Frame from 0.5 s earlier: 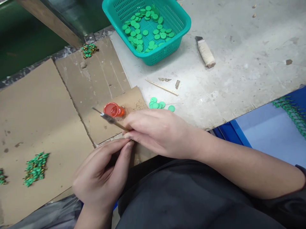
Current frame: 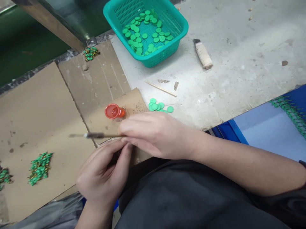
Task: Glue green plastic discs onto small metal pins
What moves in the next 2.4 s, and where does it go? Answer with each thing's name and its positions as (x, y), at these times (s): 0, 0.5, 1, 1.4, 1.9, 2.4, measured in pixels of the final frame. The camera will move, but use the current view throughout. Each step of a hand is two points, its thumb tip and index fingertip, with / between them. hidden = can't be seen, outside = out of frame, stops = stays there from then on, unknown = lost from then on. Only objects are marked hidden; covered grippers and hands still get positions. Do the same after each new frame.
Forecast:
wooden-handled glue brush: (106, 135) (129, 128) (118, 142) (190, 82) (192, 107) (189, 110)
small green and gold pin: hidden hidden hidden (131, 139) (119, 165) (122, 177)
green plastic disc: hidden hidden hidden (135, 139) (125, 173) (127, 184)
left hand: (129, 145)/(131, 142) (131, 144)/(132, 141) (129, 145)/(130, 144) (125, 144)/(125, 141) (109, 168)/(115, 163) (113, 177)/(111, 182)
right hand: (127, 139)/(125, 147) (131, 140)/(134, 145) (128, 144)/(130, 151) (159, 116)/(160, 121) (172, 121)/(173, 125) (171, 123)/(173, 125)

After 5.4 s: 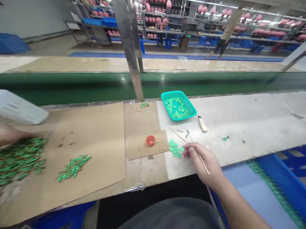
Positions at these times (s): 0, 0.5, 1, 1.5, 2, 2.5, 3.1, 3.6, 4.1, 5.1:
wooden-handled glue brush: (199, 155) (180, 144) (176, 161) (176, 154) (176, 146) (169, 130) (159, 136) (163, 137) (169, 144) (166, 174)
right hand: (188, 148)/(181, 150) (173, 145)/(173, 148) (166, 162)/(163, 160) (168, 156)/(162, 156) (170, 147)/(163, 144) (156, 132)/(153, 140) (147, 138)/(148, 144) (150, 138)/(150, 144) (158, 145)/(158, 149) (155, 174)/(157, 170)

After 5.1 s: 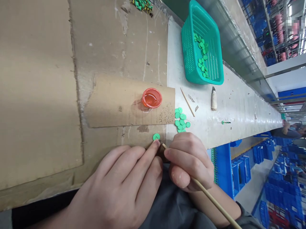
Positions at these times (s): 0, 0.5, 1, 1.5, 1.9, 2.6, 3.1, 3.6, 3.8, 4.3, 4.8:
wooden-handled glue brush: (196, 182) (201, 178) (239, 154) (220, 74) (212, 73) (245, 98) (239, 118) (219, 165) (219, 162) (211, 177) (217, 169)
left hand: (155, 177)/(157, 162) (156, 172)/(157, 161) (154, 167)/(157, 161) (152, 163)/(155, 160) (152, 164)/(155, 161) (152, 165)/(155, 162) (155, 165)/(156, 161) (154, 168)/(158, 160) (154, 168)/(159, 159) (154, 170)/(157, 162) (154, 167)/(157, 161)
right hand: (170, 180)/(162, 159) (173, 170)/(164, 157) (221, 152)/(189, 143) (185, 67)/(165, 96) (181, 65)/(165, 99) (217, 91)/(186, 107) (210, 114)/(185, 122) (187, 158)/(171, 154) (186, 155)/(170, 151) (173, 164)/(165, 156) (183, 160)/(167, 153)

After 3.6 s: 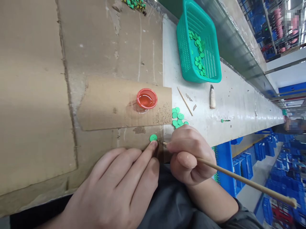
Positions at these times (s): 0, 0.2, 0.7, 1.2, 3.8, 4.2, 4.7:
wooden-handled glue brush: (215, 167) (215, 164) (207, 179) (213, 171) (227, 142) (248, 72) (199, 69)
left hand: (151, 170)/(156, 162) (152, 170)/(156, 161) (151, 172)/(155, 163) (152, 169)/(154, 163) (132, 161)/(135, 155) (140, 166)/(149, 170) (130, 172)/(142, 169)
right hand: (181, 160)/(166, 156) (181, 157)/(166, 153) (167, 167)/(160, 158) (178, 163)/(163, 155) (215, 132)/(231, 119) (208, 91)/(201, 93) (167, 85)/(163, 90)

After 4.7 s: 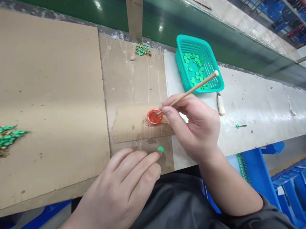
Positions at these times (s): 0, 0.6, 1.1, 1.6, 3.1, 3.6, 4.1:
wooden-handled glue brush: (185, 95) (187, 99) (208, 100) (192, 116) (201, 149) (216, 157) (201, 145)
left hand: (146, 173)/(155, 172) (147, 173)/(156, 170) (146, 173)/(157, 169) (147, 172)/(156, 168) (146, 180)/(158, 172) unknown
right hand: (165, 108)/(162, 113) (164, 110)/(159, 111) (176, 113)/(171, 113) (171, 126)/(167, 128) (172, 153)/(168, 154) (191, 148)/(188, 141) (198, 151)/(199, 150)

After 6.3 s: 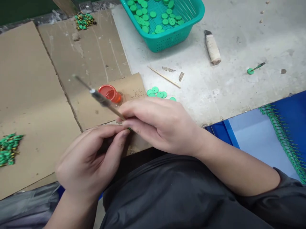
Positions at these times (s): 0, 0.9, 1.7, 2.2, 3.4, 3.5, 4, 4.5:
wooden-handled glue brush: (109, 106) (116, 112) (123, 108) (118, 112) (131, 117) (130, 120) (122, 126) (193, 77)
right hand: (125, 123)/(117, 128) (126, 127)/(117, 125) (126, 127)/(120, 125) (127, 129)/(120, 128) (130, 132)/(124, 130) (129, 134)/(122, 132) (126, 136)/(116, 137) (158, 110)/(154, 115)

